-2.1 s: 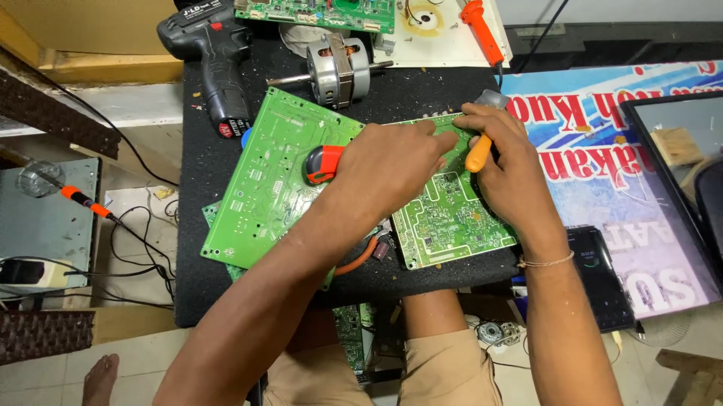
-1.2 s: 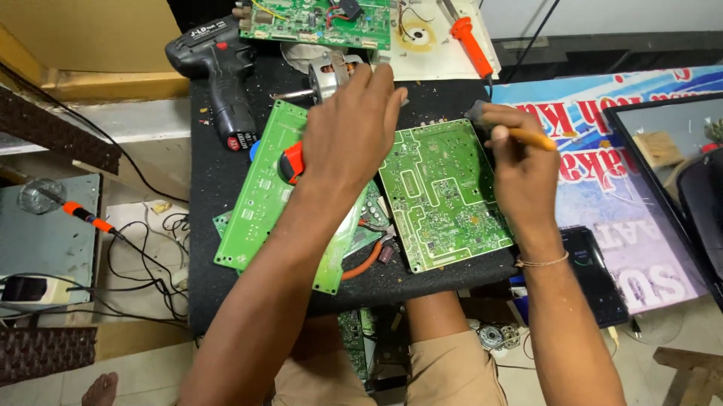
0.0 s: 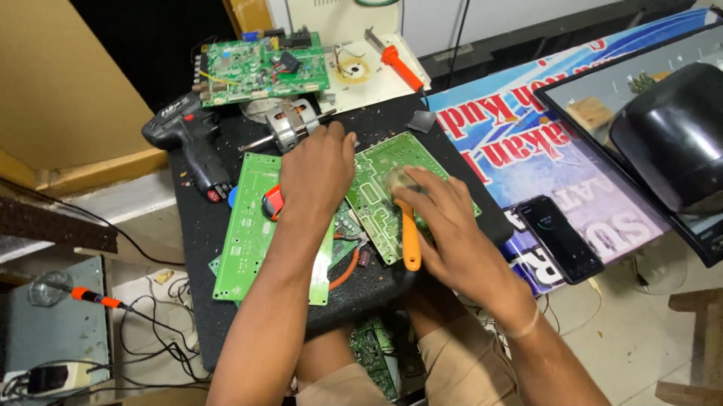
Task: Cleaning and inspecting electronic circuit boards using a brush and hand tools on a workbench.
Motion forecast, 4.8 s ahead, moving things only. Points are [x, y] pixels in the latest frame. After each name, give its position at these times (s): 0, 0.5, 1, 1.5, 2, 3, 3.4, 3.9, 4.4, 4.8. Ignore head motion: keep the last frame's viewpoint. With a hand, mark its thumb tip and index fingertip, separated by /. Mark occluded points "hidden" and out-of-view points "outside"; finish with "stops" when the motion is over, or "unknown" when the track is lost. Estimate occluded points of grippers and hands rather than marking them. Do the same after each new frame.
paintbrush with orange handle: [407, 217] [418, 218] [429, 213] [502, 156] [494, 163] [505, 194] [504, 192] [506, 203] [521, 200] [520, 201]
red utility knife: [306, 180] [309, 179] [334, 185] [337, 187] [351, 175] [409, 178] [396, 185] [412, 194] [428, 187] [431, 185]
green circuit board with white outlines: [404, 196] [404, 196] [404, 196] [404, 196] [409, 197] [417, 187] stops
left hand: [353, 138]/[341, 144] [356, 142]/[341, 155] [392, 159]/[375, 166] [378, 176]/[374, 170] [391, 163]/[381, 157] [443, 171]/[435, 152] [426, 175]/[415, 171] [434, 197]/[431, 185] [452, 194]/[451, 190] [450, 184]/[459, 178]
right hand: [412, 228]/[392, 189] [446, 264]/[436, 232] [436, 255]/[422, 239] [483, 181]/[468, 161] [476, 181]/[450, 160] [468, 166]/[463, 161] [460, 173]/[479, 153] [470, 172]/[465, 172] [485, 165]/[484, 163] [489, 168]/[491, 157]

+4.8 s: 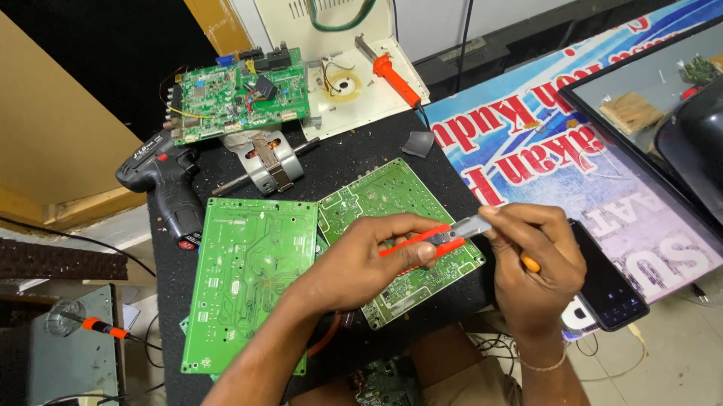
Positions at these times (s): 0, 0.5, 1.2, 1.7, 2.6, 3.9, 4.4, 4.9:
paintbrush with orange handle: [529, 262] [505, 261] [524, 261] [529, 258] stops
red utility knife: [413, 245] [363, 207] [329, 208] [324, 210] [337, 215] stops
left hand: [434, 249]/[450, 232] [385, 194]/[397, 208] [368, 197]/[367, 190] [385, 183]/[369, 188] [402, 194]/[394, 192] [383, 204]/[392, 196] [390, 201]/[391, 194] [397, 197]/[392, 194]
right hand: [489, 218]/[488, 209] [448, 233]/[441, 223] [457, 234]/[442, 226] [454, 249]/[436, 242] stops

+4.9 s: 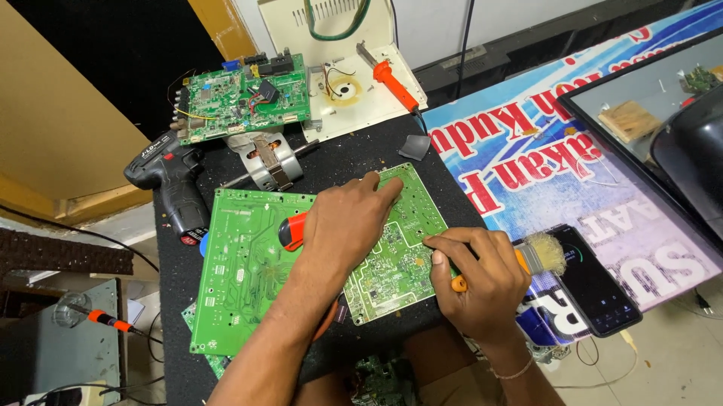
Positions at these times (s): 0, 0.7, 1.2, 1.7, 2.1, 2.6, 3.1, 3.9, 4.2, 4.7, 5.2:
left hand: [391, 198]/[386, 195] [374, 207]/[386, 197] stops

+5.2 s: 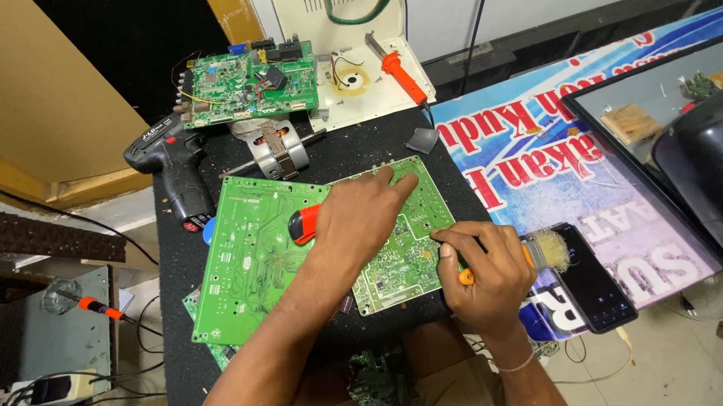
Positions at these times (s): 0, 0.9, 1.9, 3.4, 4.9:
left hand: [380, 204]/[398, 191] [382, 204]/[397, 193] [381, 205]/[397, 196] [381, 194]/[405, 191] [389, 193]/[399, 189]

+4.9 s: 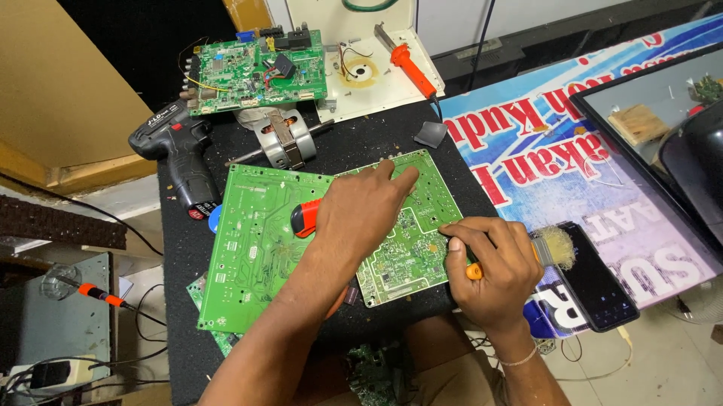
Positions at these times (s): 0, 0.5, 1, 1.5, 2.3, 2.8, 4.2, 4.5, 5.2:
paintbrush with orange handle: [530, 253] [530, 253] [529, 254] [528, 254] [533, 255] [532, 262] [498, 273] [505, 299] [460, 177]
red utility knife: [346, 204] [346, 204] [348, 204] [351, 206] [344, 200] [342, 202] hidden hidden [403, 339]
left hand: [397, 186]/[407, 182] [400, 192]/[399, 185] [390, 197]/[401, 187] [389, 199]/[407, 187] [400, 183]/[407, 182] [405, 184]/[407, 188] unknown
right hand: [457, 237]/[442, 232] [459, 236]/[441, 231] [458, 236]/[442, 231] [459, 236]/[442, 231] [459, 238]/[446, 235] [460, 243]/[445, 239] [471, 247]/[461, 224] [465, 268]/[469, 237] [432, 188]/[425, 168]

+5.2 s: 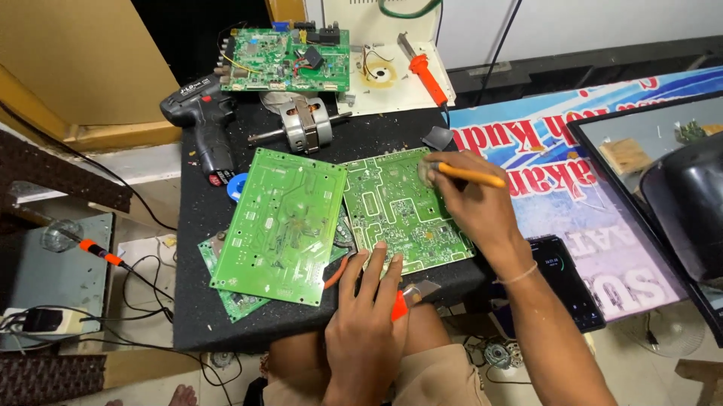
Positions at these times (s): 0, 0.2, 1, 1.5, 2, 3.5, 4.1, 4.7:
paintbrush with orange handle: [459, 173] [464, 189] [448, 183] [449, 194] [434, 130] [433, 134] [438, 133] [439, 132]
red utility knife: [391, 309] [388, 314] [386, 314] [387, 315] [369, 285] [339, 174] [349, 173] [343, 175]
left hand: [403, 294]/[400, 262] [399, 283]/[397, 265] [396, 283]/[395, 265] [395, 283]/[395, 266] [418, 284]/[389, 252] [390, 156]/[388, 154] [406, 162]/[415, 154] [402, 165]/[402, 160]
right hand: [433, 180]/[429, 161] [425, 187]/[418, 169] [421, 173]/[419, 164] [410, 181]/[409, 173] [399, 139]/[393, 127] [406, 144]/[398, 132] stops

